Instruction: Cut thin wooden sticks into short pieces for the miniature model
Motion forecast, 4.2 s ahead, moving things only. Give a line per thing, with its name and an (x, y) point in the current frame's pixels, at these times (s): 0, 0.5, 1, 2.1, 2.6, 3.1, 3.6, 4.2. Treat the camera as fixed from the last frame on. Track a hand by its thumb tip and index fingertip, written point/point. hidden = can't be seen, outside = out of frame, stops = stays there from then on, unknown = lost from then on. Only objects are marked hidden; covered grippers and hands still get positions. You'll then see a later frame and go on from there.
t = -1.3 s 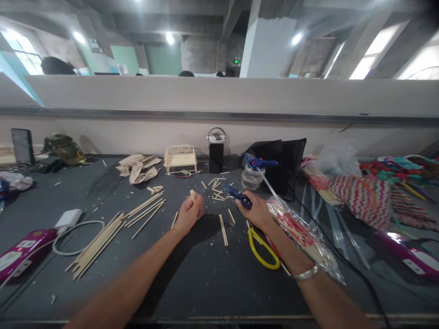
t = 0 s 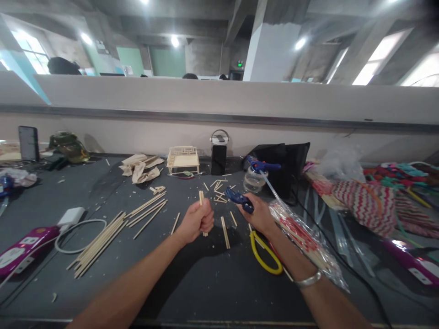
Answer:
blue-handled cutters: (239, 200) (239, 202) (228, 209) (239, 200) stops
thin wooden stick: (204, 212) (211, 212) (207, 216) (183, 239) stops
thin wooden stick: (202, 212) (179, 231) stops
small bunch of long wooden sticks: (147, 210) (147, 210) (147, 210) (147, 210) (147, 210) (149, 207) (150, 200) (158, 180)
left hand: (208, 200)/(204, 215) (220, 211)/(212, 224) (217, 214)/(216, 221) (117, 238)/(121, 239) (148, 206)/(146, 207) (151, 204)/(152, 203) (155, 203)/(155, 203) (163, 180)/(163, 184)
right hand: (240, 204)/(241, 201) (241, 207)/(239, 199) (239, 215)/(234, 203) (239, 206)/(241, 205) stops

